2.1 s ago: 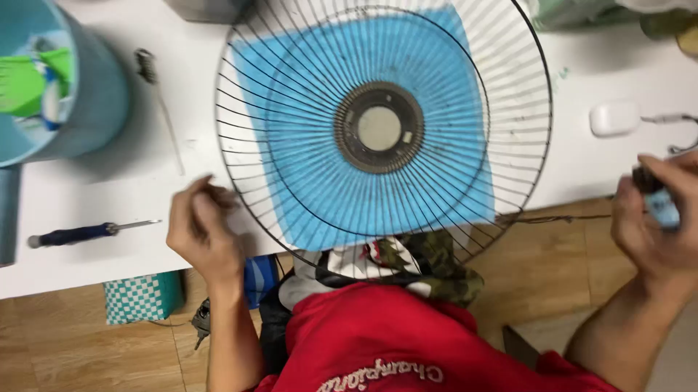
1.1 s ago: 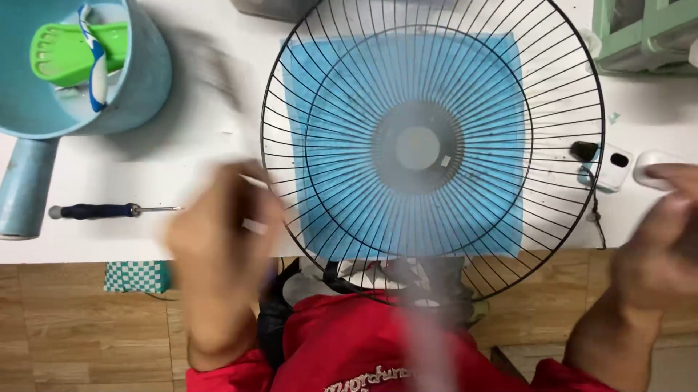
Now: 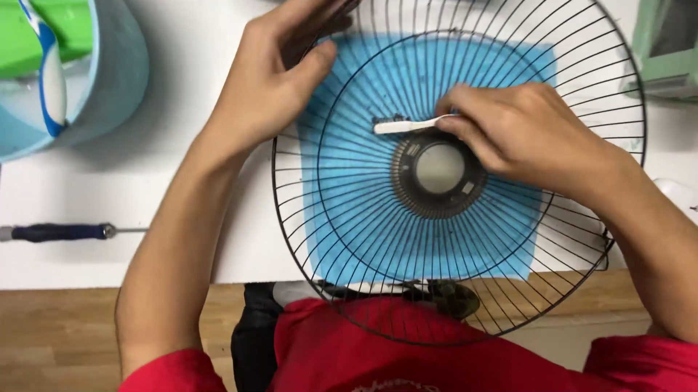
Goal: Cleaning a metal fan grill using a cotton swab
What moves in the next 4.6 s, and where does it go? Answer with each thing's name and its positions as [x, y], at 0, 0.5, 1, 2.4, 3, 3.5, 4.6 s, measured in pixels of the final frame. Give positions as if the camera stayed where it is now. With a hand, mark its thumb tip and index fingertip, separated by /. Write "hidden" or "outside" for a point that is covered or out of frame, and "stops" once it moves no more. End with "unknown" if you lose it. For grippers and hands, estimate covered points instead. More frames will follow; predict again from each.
thin white cleaning brush: [434, 123] [403, 167] [395, 161] [415, 127] [431, 90] [399, 152] [415, 112]
left hand: [333, 48]/outside [320, 61]/[341, 1] [326, 48]/outside [329, 46]/[347, 1] [328, 45]/outside [323, 46]/outside [328, 49]/[347, 1]
right hand: [447, 128]/[451, 120] [412, 149]/[411, 160] [402, 151]/[406, 152] [421, 121]/[425, 143] [422, 95]/[443, 97] [397, 139]/[430, 131] [403, 116]/[438, 113]

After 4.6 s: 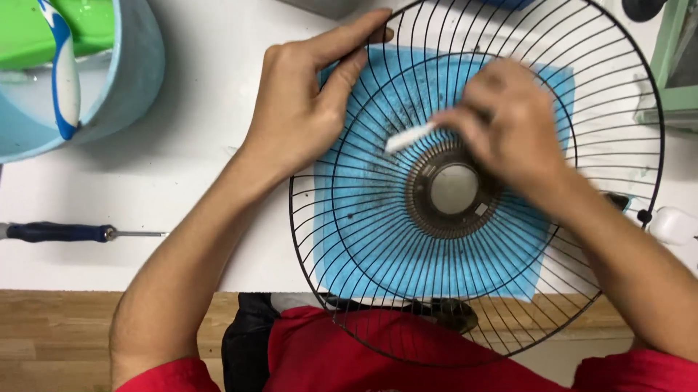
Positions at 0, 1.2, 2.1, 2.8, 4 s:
thin white cleaning brush: [436, 125] [431, 125] [400, 157] [416, 136] [399, 172]
right hand: [423, 128]/[459, 127] [422, 125]/[435, 128] [396, 125]/[421, 131] [415, 131]/[441, 140] [396, 144]/[430, 141]

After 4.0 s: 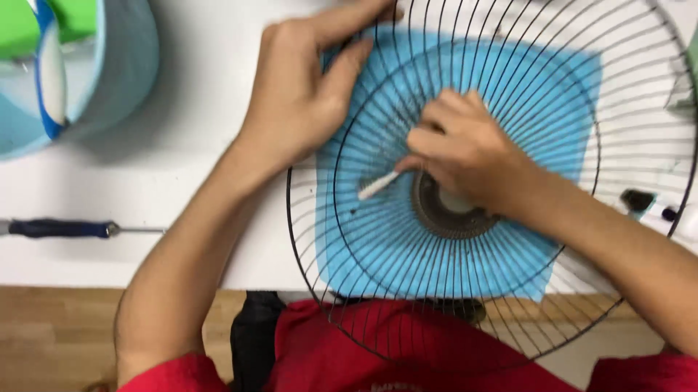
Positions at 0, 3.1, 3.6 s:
thin white cleaning brush: [406, 169] [405, 196] [415, 189]
right hand: [404, 140]/[440, 137] [386, 208]/[438, 174] [400, 157]/[449, 158]

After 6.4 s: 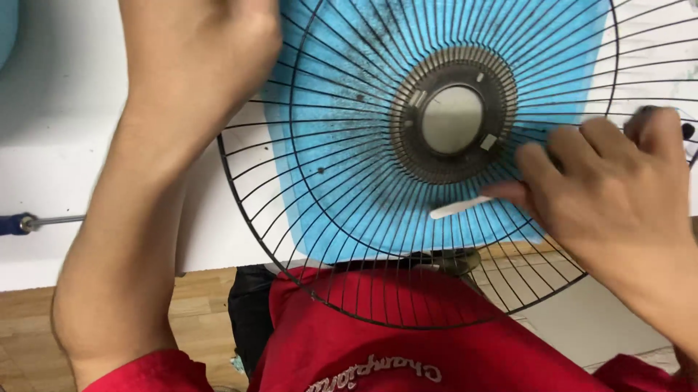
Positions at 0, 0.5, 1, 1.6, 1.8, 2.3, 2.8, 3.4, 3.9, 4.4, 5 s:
round black wire fan grill: hidden hidden [469, 122] [457, 118] [454, 114] [446, 113] stops
thin white cleaning brush: [496, 196] [487, 181] [481, 187] [521, 164] [501, 177] [556, 158] [514, 173] [517, 171] [511, 157] [491, 183] [441, 203]
blue square cloth: [431, 114] [431, 114] [431, 114] [418, 105] [418, 105] [426, 107] [435, 104] stops
right hand: [472, 186]/[550, 180] [527, 186]/[513, 185] [463, 171]/[511, 170] [511, 163]/[550, 164] [493, 171]/[548, 171] [524, 158]/[571, 161] [510, 172]/[561, 162] [507, 154]/[542, 172] [498, 154]/[535, 176] [482, 194]/[511, 190] [474, 212]/[460, 207]

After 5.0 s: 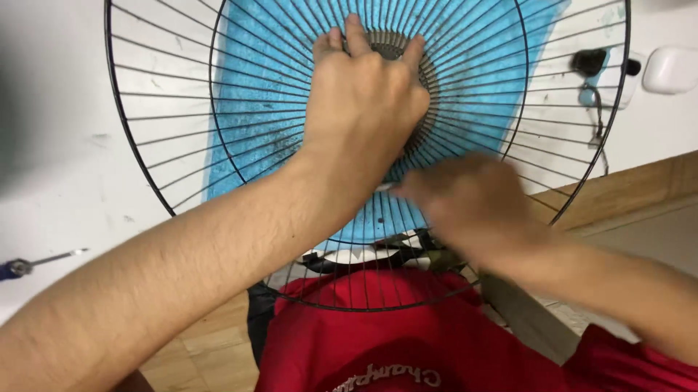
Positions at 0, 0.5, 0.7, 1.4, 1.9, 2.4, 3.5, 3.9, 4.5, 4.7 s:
round black wire fan grill: [380, 95] [385, 100] [385, 107] [381, 99] [393, 100] [397, 91] [401, 104] stops
thin white cleaning brush: [401, 186] [453, 171] [469, 148] [437, 154] [446, 167] [462, 150] [459, 163] [440, 171] [459, 170] [503, 122]
blue square cloth: [373, 95] [377, 100] [376, 107] [354, 99] [357, 99] [361, 95] [385, 107] [374, 103] stops
left hand: [393, 93]/[418, 43] [395, 97]/[416, 58] [402, 100]/[426, 52] [409, 104]/[445, 86] [412, 120]/[446, 110] [410, 121]/[445, 110] [409, 133]/[406, 118] [407, 142]/[420, 65] [400, 132]/[440, 71] [404, 111]/[442, 83]
right hand: [436, 189]/[420, 187] [428, 169]/[474, 174] [476, 131]/[487, 137] [446, 130]/[472, 129] [467, 153]/[479, 146] [464, 135]/[480, 148] [468, 141]/[486, 127] [434, 172]/[467, 163] [458, 161]/[499, 159] [507, 114]/[511, 121]

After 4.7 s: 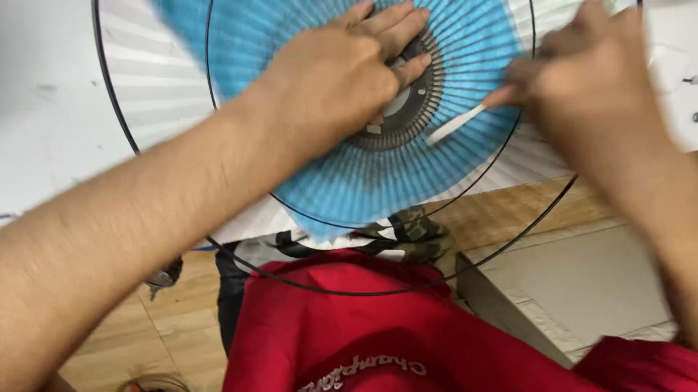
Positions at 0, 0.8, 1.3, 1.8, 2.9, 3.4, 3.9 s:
round black wire fan grill: [384, 82] [385, 80] [388, 84] [398, 71] [393, 54] [388, 54] [399, 77]
thin white cleaning brush: [484, 107] [479, 107] [479, 135] [487, 139] [483, 148] [507, 135] [468, 153]
blue square cloth: [354, 76] [372, 80] [377, 83] [381, 72] [368, 63] [365, 65] [386, 86]
left hand: [384, 89]/[424, 62] [385, 112]/[421, 119] [399, 126]/[399, 98] [429, 92]/[403, 76] [382, 83]/[433, 21] [371, 91]/[426, 25] [365, 121]/[445, 51]
right hand: [488, 99]/[491, 106] [475, 89]/[491, 106] [472, 120]/[478, 112] [481, 141]/[490, 135] [500, 153]/[490, 147] [521, 132]/[519, 129] [475, 172]/[514, 158]

